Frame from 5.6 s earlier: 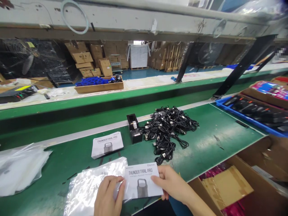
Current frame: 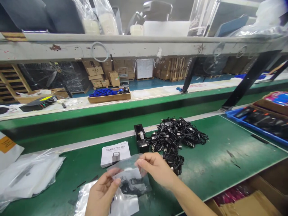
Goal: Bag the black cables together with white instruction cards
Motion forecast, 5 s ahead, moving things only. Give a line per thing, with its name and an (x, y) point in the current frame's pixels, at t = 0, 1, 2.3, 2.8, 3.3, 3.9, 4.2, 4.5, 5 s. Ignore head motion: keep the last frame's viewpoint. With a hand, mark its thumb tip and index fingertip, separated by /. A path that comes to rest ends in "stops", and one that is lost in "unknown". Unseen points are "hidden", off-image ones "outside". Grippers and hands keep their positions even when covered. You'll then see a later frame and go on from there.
white instruction card: (130, 182) (128, 181) (110, 196) hidden hidden hidden hidden hidden hidden
clear plastic bag: (128, 179) (127, 182) (110, 199) hidden hidden hidden hidden hidden hidden
coiled black cable: (130, 187) (127, 191) (110, 212) hidden hidden hidden hidden hidden hidden
white instruction card: (115, 154) (115, 154) (115, 154) (113, 154) (113, 154) (119, 178) (122, 191) (147, 169) (151, 173)
clear plastic bag: (97, 198) (97, 198) (97, 198) (97, 198) (97, 198) (97, 198) (97, 198) (113, 181) (117, 184)
right hand: (137, 161)/(135, 167) (144, 138)/(148, 146) (128, 190)/(137, 191) (125, 158)/(125, 158) (127, 153)/(126, 156) (132, 173)/(131, 164) (137, 180)/(135, 184) (155, 171)/(152, 172) (159, 174)/(155, 174)

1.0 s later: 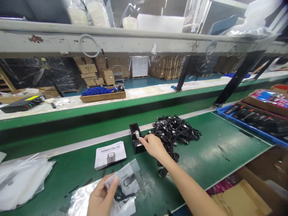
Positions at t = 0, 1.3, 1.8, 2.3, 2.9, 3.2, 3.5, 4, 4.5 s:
white instruction card: (124, 183) (105, 201) hidden hidden hidden hidden hidden hidden hidden
clear plastic bag: (123, 185) (105, 204) hidden hidden hidden hidden hidden hidden hidden
coiled black cable: (122, 194) outside hidden hidden hidden hidden hidden hidden hidden
white instruction card: (110, 155) (110, 155) (108, 156) (108, 156) (114, 181) (117, 194) (143, 170) (147, 173) (148, 177)
clear plastic bag: (92, 197) (92, 197) (92, 197) (92, 197) (92, 197) (92, 197) (106, 187) (110, 190) (110, 198)
right hand: (139, 138)/(144, 145) (123, 193)/(133, 193) (121, 159)/(120, 159) (122, 154)/(121, 157) (127, 174)/(126, 166) (132, 182)/(131, 185) (151, 171)/(148, 171) (156, 173)/(151, 173) (157, 179)/(153, 179)

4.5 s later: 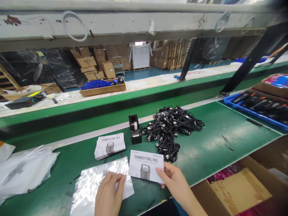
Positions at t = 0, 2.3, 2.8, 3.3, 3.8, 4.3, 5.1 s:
white instruction card: (146, 166) (113, 178) (109, 179) outside (103, 194) (99, 192) (116, 185)
clear plastic bag: (102, 187) (119, 179) (100, 191) hidden hidden hidden (75, 209)
coiled black cable: hidden (139, 175) (103, 189) outside (104, 195) (108, 196) (113, 196)
left hand: (123, 175)/(125, 180) (130, 182)/(129, 184) unknown
right hand: (155, 168)/(152, 168) (142, 177)/(141, 168) (113, 194)/(115, 195) (70, 207)/(84, 194) (117, 180)/(123, 176) (105, 187)/(109, 188) (130, 163)/(118, 167)

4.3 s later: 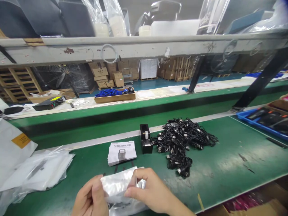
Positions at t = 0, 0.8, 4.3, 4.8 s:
white instruction card: (122, 195) (134, 191) hidden hidden
clear plastic bag: (122, 191) (132, 194) hidden hidden
clear plastic bag: hidden hidden (117, 195) (101, 211)
left hand: (97, 179)/(99, 178) (111, 176)/(117, 175) (99, 213)/(104, 201) outside/(94, 212)
right hand: (124, 192)/(127, 194) (144, 171)/(134, 174) (130, 164)/(124, 158) (129, 159)/(128, 156)

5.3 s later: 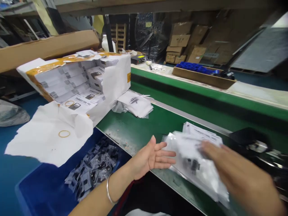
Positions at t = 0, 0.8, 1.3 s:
white instruction card: (191, 146) (279, 212) (281, 213)
clear plastic bag: (198, 168) (198, 161) (198, 160)
left hand: (158, 142)/(170, 145) (241, 185)/(228, 181) (223, 173)/(217, 181)
right hand: (214, 162)/(201, 148) outside outside/(276, 213)

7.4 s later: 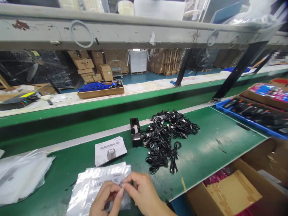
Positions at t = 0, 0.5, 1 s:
white instruction card: (108, 186) (90, 190) (105, 212)
clear plastic bag: (104, 189) (89, 190) (107, 204)
coiled black cable: (110, 201) (83, 212) outside
right hand: (125, 185)/(125, 189) outside/(88, 195) (120, 197)/(124, 188)

